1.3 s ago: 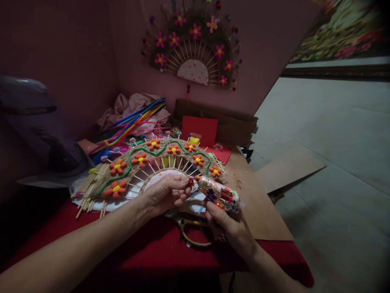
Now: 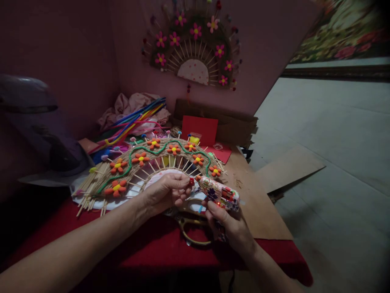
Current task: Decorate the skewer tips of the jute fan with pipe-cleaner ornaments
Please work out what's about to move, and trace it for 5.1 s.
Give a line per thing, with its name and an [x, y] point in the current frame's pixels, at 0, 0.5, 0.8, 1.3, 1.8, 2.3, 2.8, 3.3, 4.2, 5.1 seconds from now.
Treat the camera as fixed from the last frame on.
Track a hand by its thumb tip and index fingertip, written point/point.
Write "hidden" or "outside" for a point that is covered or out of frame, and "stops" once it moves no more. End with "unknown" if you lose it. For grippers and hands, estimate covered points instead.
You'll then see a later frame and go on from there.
floral patterned glue gun: [219, 195] [224, 198] [258, 193] [244, 190] [245, 192] stops
small red pipe-cleaner ornament: [191, 181] [192, 183] [191, 182] [192, 182] [192, 178] [191, 177] [189, 147] hidden hidden hidden
jute fan with orange flowers: [160, 164] [160, 164] [160, 164] [160, 164] [160, 164] [160, 164] [159, 165] [167, 167] stops
left hand: [194, 183]/[190, 187] [194, 182]/[190, 187] [194, 184]/[188, 187] [194, 185]/[188, 188] [194, 180]/[191, 183] [191, 178]/[189, 184] [191, 151]/[188, 154] [201, 134]/[200, 133] [197, 138]/[198, 138] [198, 141]/[200, 142]
right hand: [209, 203]/[208, 220] [216, 207]/[205, 213] [246, 199]/[232, 196] [243, 195]/[244, 186] [228, 183]/[222, 182] [196, 186]/[194, 172] [200, 172]/[197, 175] [185, 174]/[184, 171] [180, 177]/[181, 173] [180, 178]/[181, 174]

